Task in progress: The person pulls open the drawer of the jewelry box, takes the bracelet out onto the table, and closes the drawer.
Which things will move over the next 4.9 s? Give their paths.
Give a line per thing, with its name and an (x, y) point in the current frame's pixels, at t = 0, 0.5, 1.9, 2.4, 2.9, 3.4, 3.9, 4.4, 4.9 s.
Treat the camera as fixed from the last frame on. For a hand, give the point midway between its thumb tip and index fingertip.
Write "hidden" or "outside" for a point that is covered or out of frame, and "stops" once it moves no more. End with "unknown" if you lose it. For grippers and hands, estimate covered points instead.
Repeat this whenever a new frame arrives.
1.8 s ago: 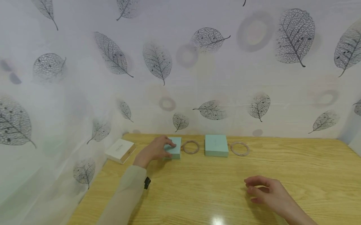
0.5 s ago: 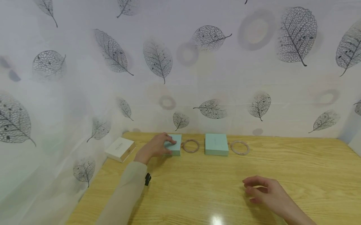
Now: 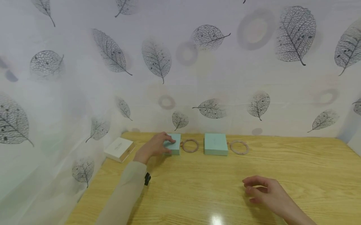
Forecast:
white jewelry box: (120, 149) (120, 149) (120, 149) (121, 153) (123, 159) (130, 167) (132, 169) stops
left hand: (172, 148) (167, 146) (126, 158) (125, 160) (128, 162) (135, 172) (138, 171) (139, 170) (141, 172)

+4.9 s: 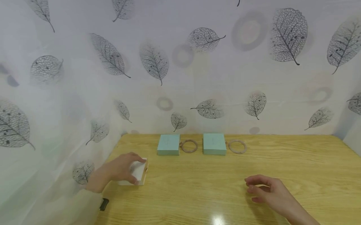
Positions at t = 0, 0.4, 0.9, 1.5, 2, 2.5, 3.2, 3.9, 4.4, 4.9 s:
white jewelry box: (134, 171) (138, 174) (147, 176) (156, 179) (160, 181) (164, 182) (168, 181) (175, 180) (179, 180) (185, 181)
left hand: (141, 172) (146, 174) (156, 178) (164, 182) (169, 184) (173, 185) (178, 184) (185, 183) (190, 184) (197, 184)

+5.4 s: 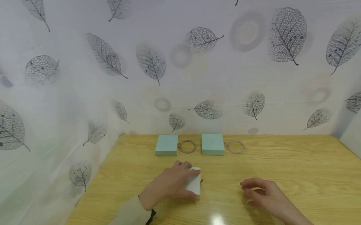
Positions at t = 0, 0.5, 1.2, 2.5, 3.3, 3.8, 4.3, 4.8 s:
left hand: (199, 186) (195, 186) (192, 185) (192, 182) stops
right hand: (242, 190) (237, 187) (208, 177) (203, 175) (204, 173) stops

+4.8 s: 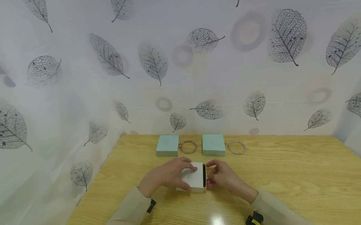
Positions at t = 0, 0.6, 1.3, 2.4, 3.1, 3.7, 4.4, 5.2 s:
right hand: (207, 172) (209, 172) (211, 173) (213, 174) (215, 173) (216, 173) (219, 174) (221, 174)

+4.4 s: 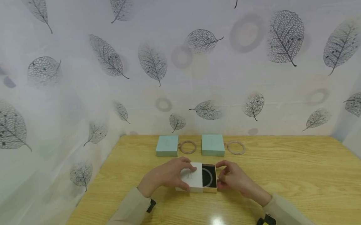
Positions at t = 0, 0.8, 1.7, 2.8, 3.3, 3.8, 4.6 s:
black-lined jewelry box drawer: (209, 178) (210, 178) (212, 178) (213, 179) (214, 179) (215, 178) (217, 179)
pale translucent bracelet: (207, 178) (207, 178) (209, 178) (211, 178) (212, 178) (213, 178) (215, 179)
right hand: (218, 174) (220, 174) (223, 175) (226, 175) (227, 175) (229, 175) (227, 172)

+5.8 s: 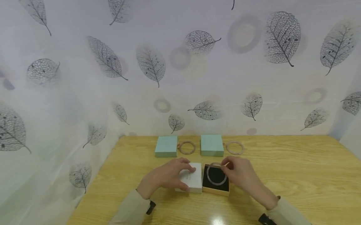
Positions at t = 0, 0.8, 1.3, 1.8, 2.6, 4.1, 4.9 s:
pale translucent bracelet: (217, 175) (225, 171) (237, 167) (246, 170) (244, 174) stops

